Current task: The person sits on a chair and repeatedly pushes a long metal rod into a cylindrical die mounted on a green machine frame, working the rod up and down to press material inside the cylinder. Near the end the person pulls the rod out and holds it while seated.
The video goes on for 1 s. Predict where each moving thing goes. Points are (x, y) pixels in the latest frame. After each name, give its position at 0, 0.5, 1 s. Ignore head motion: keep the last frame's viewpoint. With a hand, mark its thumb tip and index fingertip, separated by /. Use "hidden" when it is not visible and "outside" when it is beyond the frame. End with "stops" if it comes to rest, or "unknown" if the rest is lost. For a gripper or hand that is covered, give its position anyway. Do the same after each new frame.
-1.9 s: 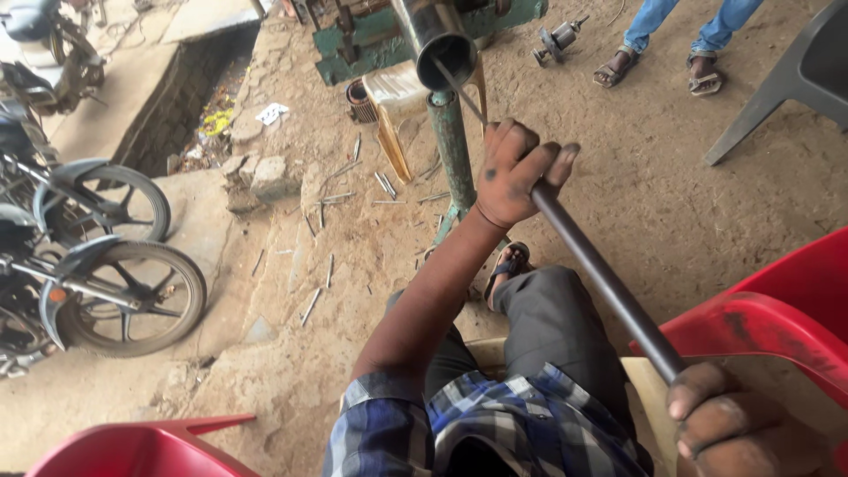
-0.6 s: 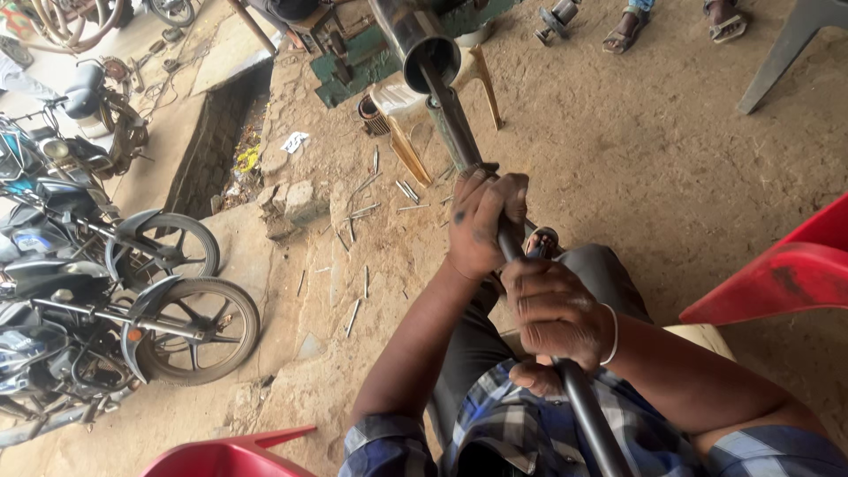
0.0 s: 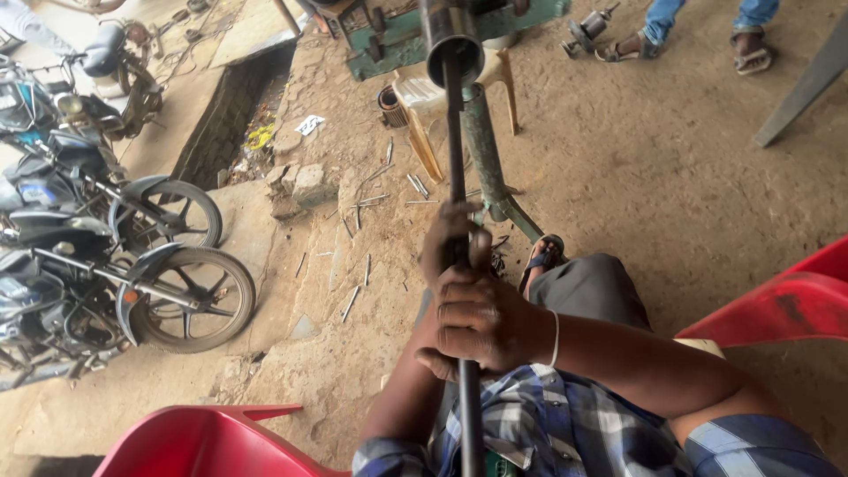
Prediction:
long metal rod with a flat tip: (461, 252) (413, 169) (386, 130)
left hand: (486, 232)/(469, 225) (436, 215)/(444, 217) (409, 219)/(415, 228)
right hand: (429, 357)/(460, 339) (428, 66)/(415, 58) outside

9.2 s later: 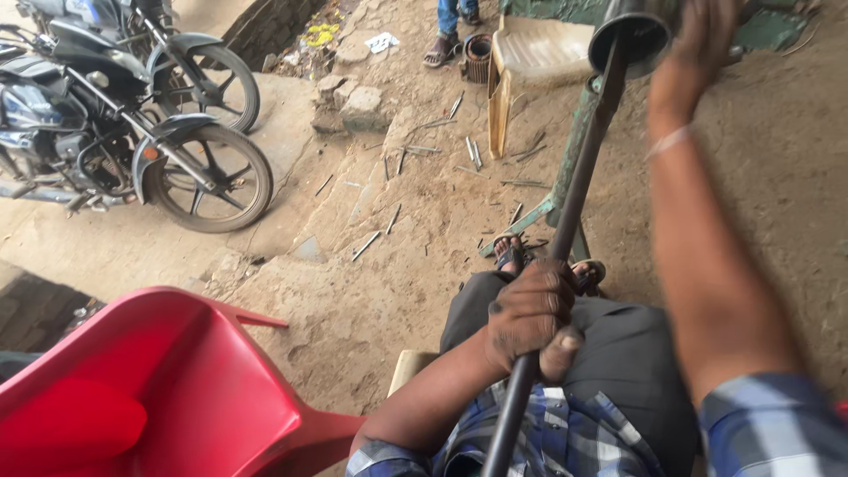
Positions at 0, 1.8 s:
long metal rod with a flat tip: (566, 232) (598, 212)
left hand: (573, 329)/(559, 332) (630, 249)/(619, 271)

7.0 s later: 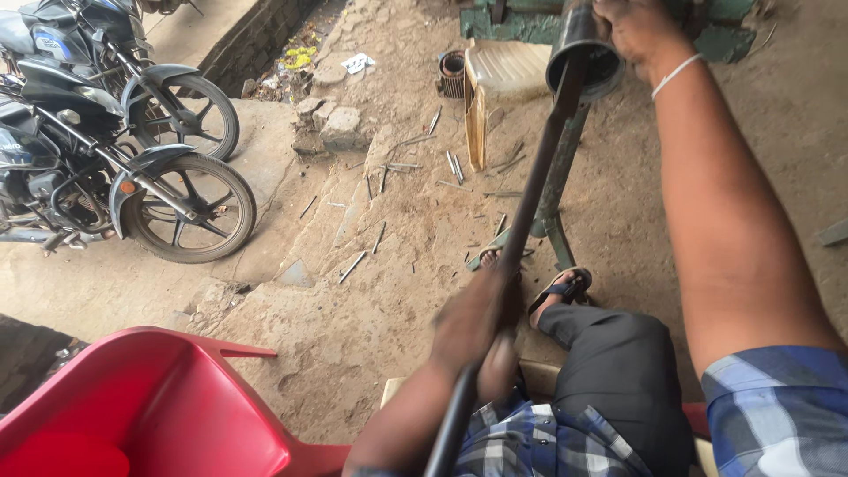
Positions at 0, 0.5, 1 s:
long metal rod with a flat tip: (519, 232) (537, 237) (523, 222)
left hand: (511, 294)/(509, 278) (564, 242)/(558, 242) (547, 283)/(533, 291)

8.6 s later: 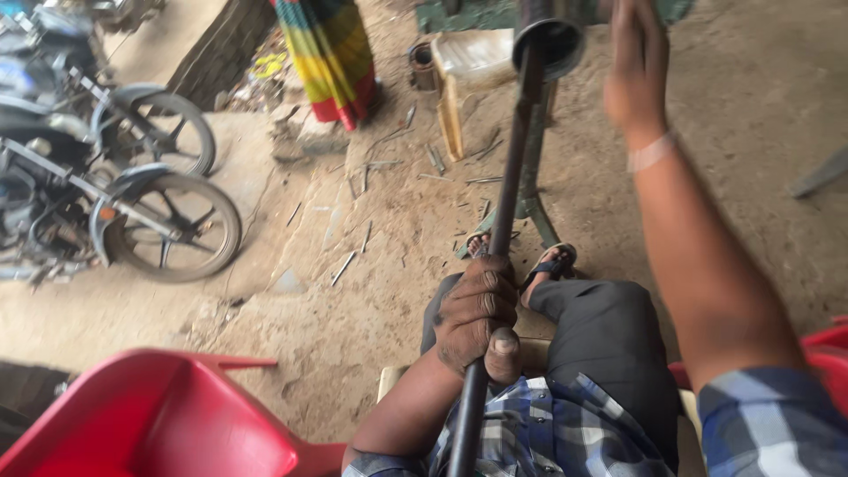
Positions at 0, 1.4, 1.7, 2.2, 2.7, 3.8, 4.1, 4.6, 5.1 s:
long metal rod with a flat tip: (500, 238) (697, 218) (660, 201) (667, 218) (667, 225) (602, 207) (633, 255) (609, 195) (627, 210)
left hand: (508, 321)/(509, 331) (546, 7)/(560, 13) (526, 15)/(533, 14) (569, 16)/outside (565, 18)/outside (545, 27)/(538, 41) (546, 25)/(540, 38) (546, 13)/(544, 28) (549, 5)/outside
right hand: (622, 43)/(605, 16) outside/(802, 403) (841, 416)/(779, 402) (763, 445)/(748, 436) (761, 452)/(737, 444) (593, 290)/(613, 302) (640, 355)/(661, 374) (601, 290)/(620, 306) (619, 300)/(634, 318)

